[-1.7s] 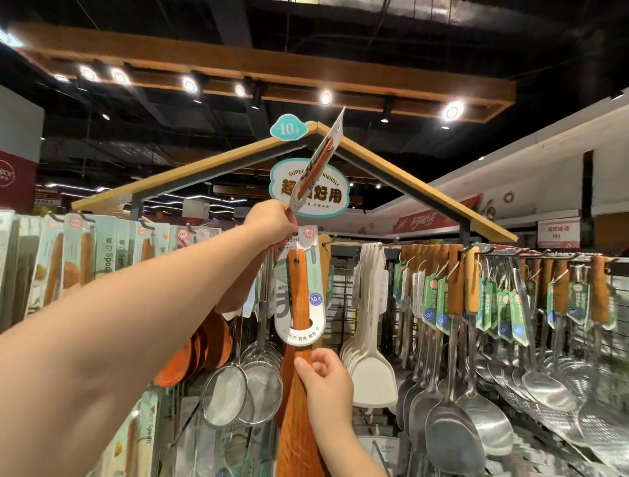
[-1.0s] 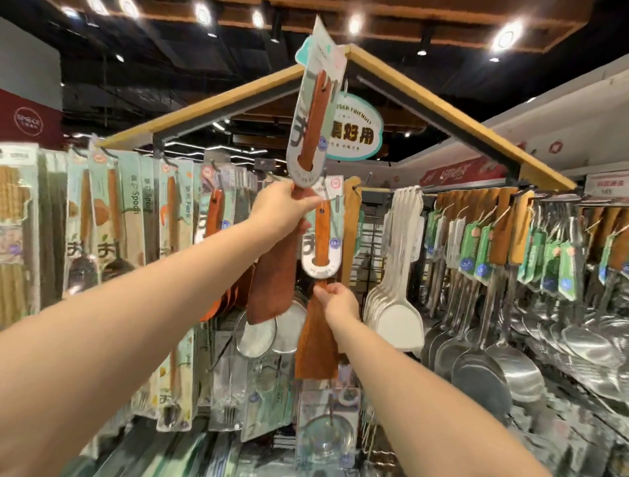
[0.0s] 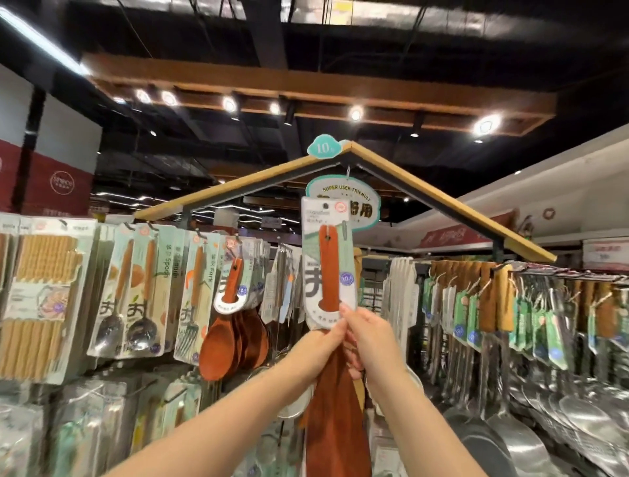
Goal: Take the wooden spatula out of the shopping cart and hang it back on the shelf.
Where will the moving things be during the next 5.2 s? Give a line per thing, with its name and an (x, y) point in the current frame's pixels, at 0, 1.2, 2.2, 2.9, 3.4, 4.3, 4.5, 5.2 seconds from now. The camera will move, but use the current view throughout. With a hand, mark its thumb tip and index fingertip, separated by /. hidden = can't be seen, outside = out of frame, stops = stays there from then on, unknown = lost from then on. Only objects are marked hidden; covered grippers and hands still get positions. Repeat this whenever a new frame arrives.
reddish wooden spatula with card label: (333, 339) (336, 355) (327, 355) (329, 333) (321, 332) stops
left hand: (352, 314)/(364, 353) (323, 224)/(322, 216) (308, 246)/(319, 234) (296, 270)/(308, 245) (279, 369)/(277, 318) unknown
right hand: (339, 306)/(336, 323) (344, 331)/(353, 360) (337, 324)/(347, 347) (337, 328)/(347, 335) (324, 386)/(319, 376) unknown

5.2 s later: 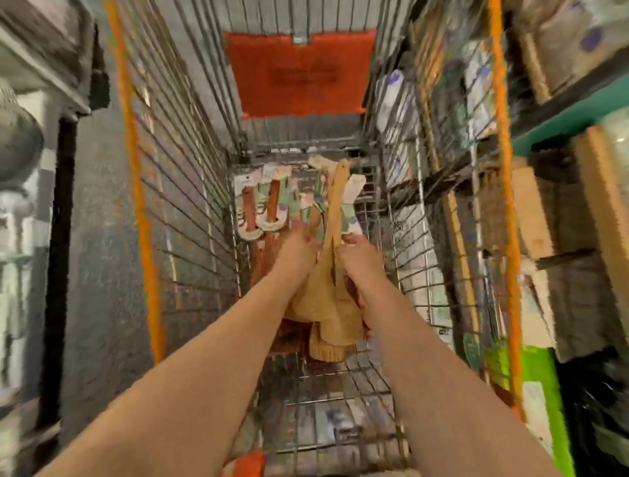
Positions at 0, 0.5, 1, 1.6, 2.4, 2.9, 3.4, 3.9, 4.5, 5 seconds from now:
light wooden spatula: (336, 251) (336, 250) (344, 254) (349, 197) hidden hidden hidden hidden hidden hidden
light wooden spatula: (325, 251) (325, 251) (338, 258) (321, 217) hidden hidden hidden hidden hidden hidden
left hand: (309, 232)/(306, 222) (311, 238)/(308, 248) (332, 252)/(331, 254) (332, 193)/(336, 195) unknown
right hand: (340, 246)/(341, 240) (315, 243)/(324, 253) (335, 256)/(336, 258) (321, 201)/(323, 221) unknown

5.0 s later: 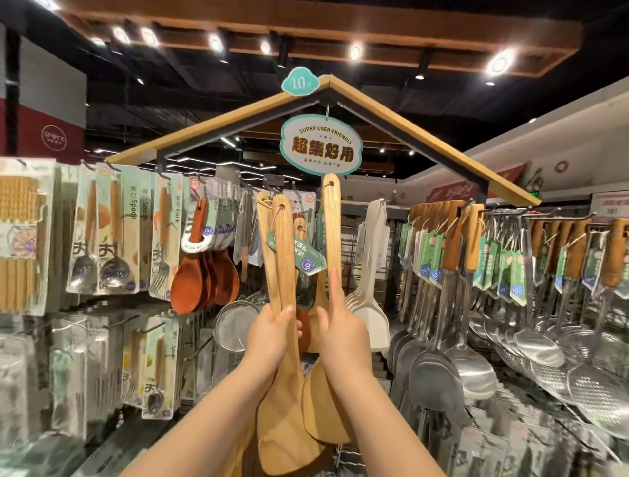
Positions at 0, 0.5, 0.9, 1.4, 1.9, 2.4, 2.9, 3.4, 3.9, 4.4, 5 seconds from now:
light wooden spatula: (335, 308) (328, 300) (319, 276) (311, 270) (311, 270) (311, 270) (311, 270) (311, 270) hidden hidden hidden
light wooden spatula: (289, 332) (277, 313) (273, 305) (280, 299) (295, 291) (319, 278) (319, 284) (319, 289) (311, 270) (291, 263) (291, 263)
light wooden spatula: (297, 344) hidden hidden hidden hidden (284, 314) (271, 312) (259, 319) (254, 322) (257, 322) (308, 323)
light wooden spatula: (277, 329) (273, 314) (265, 317) (278, 317) (296, 305) (274, 300) (261, 298) (251, 304) (244, 299) (247, 301) (266, 305)
left hand: (289, 303)/(293, 307) (284, 300)/(288, 304) (275, 298)/(278, 302) (286, 307)/(293, 308) (304, 292)/(310, 281) (282, 283)/(290, 286) (269, 277)/(277, 278) (259, 284)/(267, 286) (251, 276)/(255, 274) (255, 280)/(261, 279) (276, 285)/(282, 291)
right hand: (318, 303)/(337, 262) (322, 303)/(336, 262) (320, 302)/(330, 264) (324, 272)/(314, 274) (297, 279)/(297, 289) (341, 256)/(328, 268) (333, 261)/(321, 276) (332, 265)/(321, 278) (323, 259)/(319, 269) (341, 251)/(348, 255) (317, 260)/(308, 271)

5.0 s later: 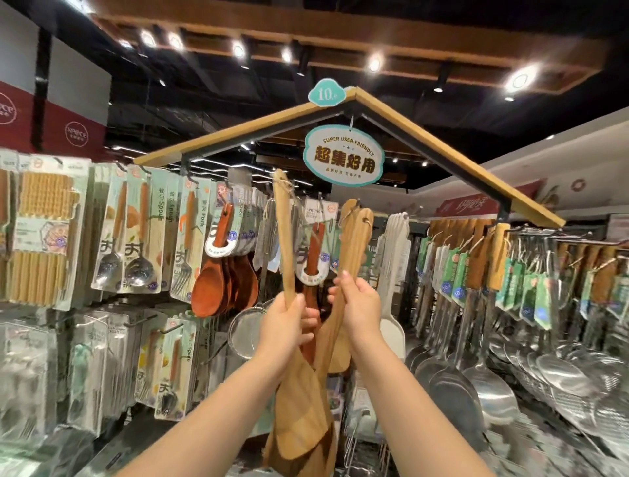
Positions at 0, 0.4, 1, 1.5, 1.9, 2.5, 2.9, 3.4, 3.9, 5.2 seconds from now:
light wooden spatula: (330, 334) (346, 328) (350, 320) (350, 317) (342, 291) hidden hidden hidden hidden hidden
light wooden spatula: (291, 315) (274, 308) (277, 301) (272, 291) (268, 288) (338, 307) (347, 309) (347, 315) (340, 298) outside
left hand: (301, 295)/(308, 302) (285, 282)/(291, 299) (288, 275)/(295, 293) (282, 272)/(286, 288) (277, 273)/(282, 289) (345, 288)/(350, 315) (350, 301)/(356, 320) (349, 306)/(357, 323) (308, 312)/(317, 309) unknown
right hand: (342, 271)/(333, 283) (354, 252)/(341, 266) (354, 244)/(342, 258) (349, 247)/(339, 261) (348, 249)/(348, 262) (341, 249)/(327, 264) (351, 252)/(337, 269) (348, 260)/(337, 276) (343, 253)/(337, 277) unknown

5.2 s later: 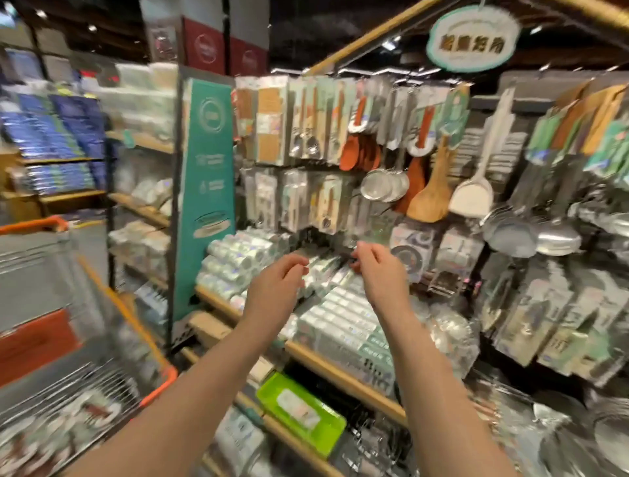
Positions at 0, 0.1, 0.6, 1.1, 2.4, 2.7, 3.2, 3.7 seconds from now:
bunch of reddish wooden spatulas with card labels: (34, 452) (34, 452) (34, 452) (34, 452) outside outside (37, 400) (7, 351)
reddish wooden spatula with card label: hidden hidden hidden outside outside (58, 472) (67, 390) (36, 344)
left hand: (299, 264)/(315, 267) (241, 297)/(253, 288) outside outside (52, 461)/outside (54, 457)/(49, 474) (63, 383)/(59, 387) (37, 335)/(54, 340)
right hand: (359, 241)/(350, 262) (307, 284)/(305, 298) outside (25, 383)/(28, 382) outside (40, 468)/(51, 469) (46, 397)/(43, 396) (17, 352)/(23, 359)

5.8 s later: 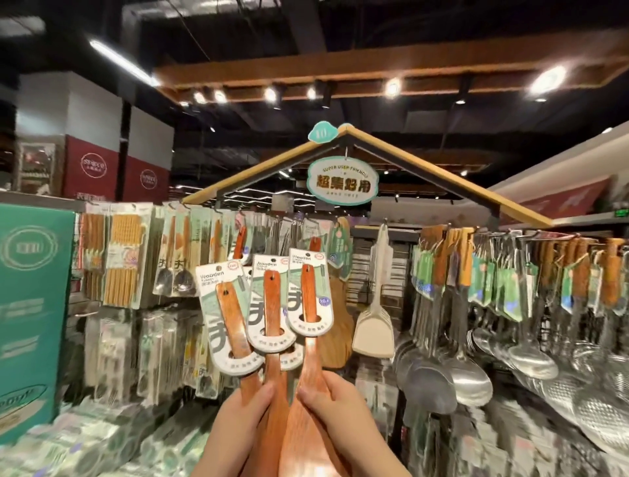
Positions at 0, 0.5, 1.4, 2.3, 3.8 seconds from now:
bunch of reddish wooden spatulas with card labels: (263, 379) (240, 328) (228, 314) (225, 310) (229, 284)
reddish wooden spatula with card label: (312, 364) (294, 311) (296, 294) (296, 294) (301, 299)
left hand: (275, 379)/(282, 381) (260, 335)/(256, 330) (244, 318)/(243, 314) (241, 311)/(240, 314) (244, 285)/(238, 292)
right hand: (293, 390)/(290, 384) (282, 323)/(280, 317) (286, 302)/(284, 305) (285, 303)/(282, 309) (303, 270)/(298, 273)

